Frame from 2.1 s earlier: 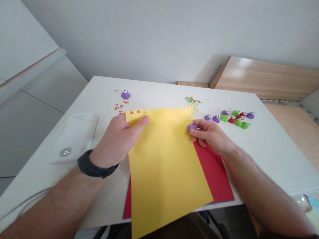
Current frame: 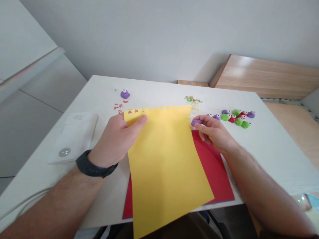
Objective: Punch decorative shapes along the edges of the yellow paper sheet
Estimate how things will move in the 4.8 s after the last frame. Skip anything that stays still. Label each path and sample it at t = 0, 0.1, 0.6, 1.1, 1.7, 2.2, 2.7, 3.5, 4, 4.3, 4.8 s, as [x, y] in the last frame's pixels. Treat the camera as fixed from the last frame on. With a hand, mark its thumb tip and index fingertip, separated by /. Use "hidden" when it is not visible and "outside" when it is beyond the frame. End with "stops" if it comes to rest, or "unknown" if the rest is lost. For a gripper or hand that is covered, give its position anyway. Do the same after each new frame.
purple frog-shaped craft punch: [196, 123] [197, 122] [198, 119] [203, 118] [203, 116] [203, 118] [203, 117] [203, 115] [203, 115] [198, 115] [204, 114]
right hand: [194, 125]/[194, 122] [195, 123]/[195, 121] [200, 117]/[198, 120] [200, 117]/[201, 118] [202, 114]/[203, 117] [199, 116]/[201, 118] unknown

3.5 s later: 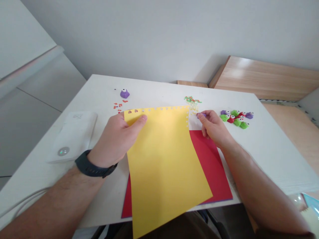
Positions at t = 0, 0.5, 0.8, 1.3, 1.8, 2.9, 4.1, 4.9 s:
purple frog-shaped craft punch: [202, 116] [202, 115] [197, 115] [203, 114] [204, 113] [199, 118] [194, 127] [192, 129]
right hand: [199, 113]/[201, 117] [199, 113]/[201, 116] [196, 113]/[197, 116] [202, 111]/[204, 115] [203, 110]/[204, 113] [200, 117]/[199, 118] [192, 129]/[191, 126] [190, 131]/[189, 127]

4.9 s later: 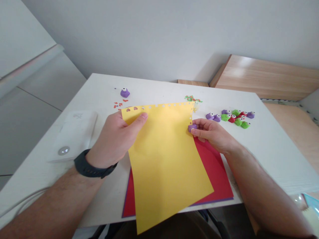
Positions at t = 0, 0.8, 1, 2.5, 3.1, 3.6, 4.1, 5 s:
purple frog-shaped craft punch: [193, 128] [192, 128] [192, 128] [193, 127] [196, 122] [198, 118] [200, 118] [195, 126]
right hand: [190, 131]/[189, 127] [190, 130]/[189, 128] [191, 130]/[189, 127] [188, 129]/[190, 127] [195, 123]/[194, 121] [199, 118]/[198, 118] [196, 119]/[197, 118] [193, 127]/[191, 125]

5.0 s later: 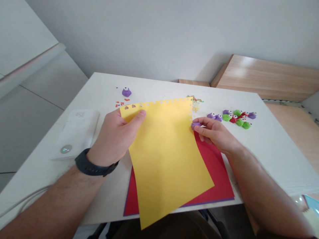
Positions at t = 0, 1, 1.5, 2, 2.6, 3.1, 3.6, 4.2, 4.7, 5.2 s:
purple frog-shaped craft punch: [196, 125] [194, 128] [193, 128] [192, 129] [193, 128] [193, 128] [193, 127] [201, 118] [199, 120] [197, 123]
right hand: [194, 126]/[192, 124] [191, 131]/[191, 127] [190, 132]/[191, 127] [190, 133]/[190, 129] [189, 132]/[190, 128] [189, 132]/[190, 127] [189, 130]/[190, 127] [200, 118]/[199, 117] unknown

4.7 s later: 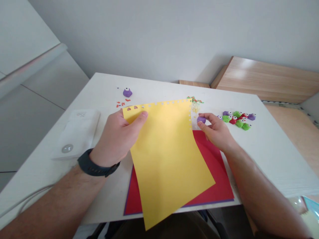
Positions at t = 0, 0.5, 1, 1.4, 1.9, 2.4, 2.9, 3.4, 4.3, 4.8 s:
purple frog-shaped craft punch: [199, 121] [197, 124] [197, 125] [196, 128] [194, 130] [194, 130] [194, 131] [194, 132] [194, 128] [200, 119]

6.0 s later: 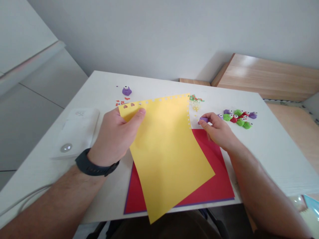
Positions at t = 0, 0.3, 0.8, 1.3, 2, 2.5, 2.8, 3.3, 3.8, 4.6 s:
yellow paper sheet: [165, 147] [165, 148] [165, 151] [164, 156] [165, 163] [167, 165] [168, 167] [169, 177] [166, 176] hidden
purple frog-shaped craft punch: hidden hidden [203, 118] [213, 114] [228, 128] hidden hidden hidden hidden hidden
purple frog-shaped craft punch: [127, 90] [127, 90] [127, 90] [127, 90] [127, 90] [127, 90] [127, 90] [129, 90] [149, 91] [204, 118]

